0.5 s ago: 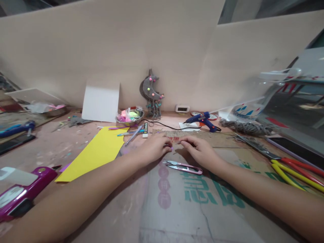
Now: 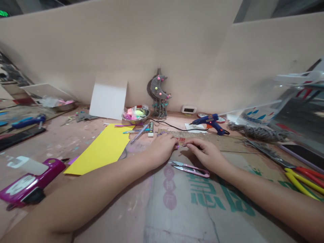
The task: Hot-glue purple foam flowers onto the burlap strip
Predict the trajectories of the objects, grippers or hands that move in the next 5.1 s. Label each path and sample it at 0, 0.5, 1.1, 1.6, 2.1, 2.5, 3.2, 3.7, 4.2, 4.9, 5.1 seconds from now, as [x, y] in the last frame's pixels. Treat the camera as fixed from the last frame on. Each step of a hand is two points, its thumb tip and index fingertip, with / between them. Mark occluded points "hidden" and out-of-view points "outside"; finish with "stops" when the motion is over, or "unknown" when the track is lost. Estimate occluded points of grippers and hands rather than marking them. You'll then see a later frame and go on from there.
blue hot glue gun: [211, 121] [211, 121] [211, 121] [211, 121] [211, 121] [211, 121] [211, 119] [222, 144] [217, 150] [214, 150] [213, 150]
purple foam flower: [176, 147] [176, 146] [185, 146] [185, 146] [180, 137] [182, 139] [183, 139] [183, 141] stops
left hand: [178, 146]/[177, 148] [175, 145]/[181, 144] [184, 147]/[190, 140] [184, 145]/[185, 147] [178, 137]/[177, 139] [181, 138]/[179, 142] [181, 139]/[179, 143] [181, 142]/[180, 145] stops
right hand: [189, 145]/[183, 147] [188, 145]/[183, 147] [188, 144]/[185, 147] [188, 144]/[185, 147] [188, 153]/[181, 149] [217, 130]/[228, 136] [207, 125]/[205, 126] [211, 148]/[207, 149] [205, 153]/[210, 154] stops

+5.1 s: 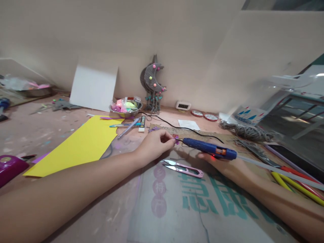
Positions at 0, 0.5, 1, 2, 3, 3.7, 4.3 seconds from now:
right hand: [198, 152]/[204, 154] [199, 151]/[201, 152] [199, 151]/[203, 153] [199, 151]/[204, 153] [199, 150]/[198, 147] [199, 150]/[198, 147] [201, 148]/[202, 148]

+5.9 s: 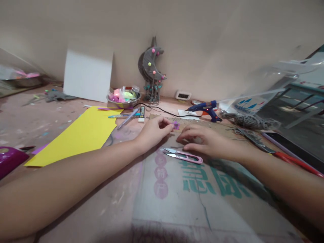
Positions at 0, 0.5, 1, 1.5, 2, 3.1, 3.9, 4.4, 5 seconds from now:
purple foam flower: [176, 126] [176, 127] [178, 132] [178, 130] [178, 132] [179, 135] stops
left hand: [174, 126]/[172, 128] [175, 129]/[173, 129] [176, 132]/[177, 133] [175, 131]/[176, 132] [175, 131]/[177, 132] [177, 135]/[179, 136] [178, 135]/[179, 136] [181, 133]/[181, 136] [180, 134]/[179, 137]
right hand: [185, 147]/[180, 144] [193, 133]/[190, 131] [191, 133]/[186, 127] [192, 133]/[188, 134] [192, 135]/[187, 137] [187, 134]/[183, 135] [184, 139]/[181, 126] [184, 138]/[179, 127] [187, 135]/[184, 134]

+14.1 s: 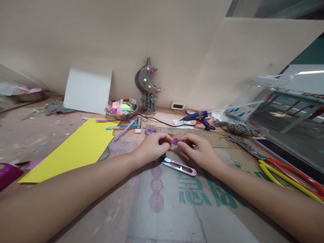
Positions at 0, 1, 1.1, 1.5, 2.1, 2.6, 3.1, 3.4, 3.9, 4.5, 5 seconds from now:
purple foam flower: [175, 141] [176, 142] [175, 142] [175, 143] [176, 142] [177, 142] [177, 144] [176, 144] [172, 136] stops
purple foam flower: [152, 132] [152, 132] [152, 132] [152, 132] [160, 134] [174, 142] [176, 143] [176, 144] [172, 135] stops
left hand: [170, 144]/[174, 145] [175, 143]/[174, 146] [175, 143]/[174, 146] [171, 144]/[174, 147] [158, 124]/[160, 132] [172, 139]/[174, 141] [173, 142]/[175, 145] [175, 143]/[176, 144] [172, 137]/[170, 139] stops
right hand: [179, 142]/[178, 145] [178, 143]/[177, 146] [178, 143]/[177, 146] [178, 144]/[177, 146] [181, 142]/[180, 145] [180, 142]/[179, 146] [179, 142]/[178, 146] [179, 143]/[177, 146] [184, 144]/[182, 134] [198, 129]/[197, 131] [191, 132]/[187, 124]

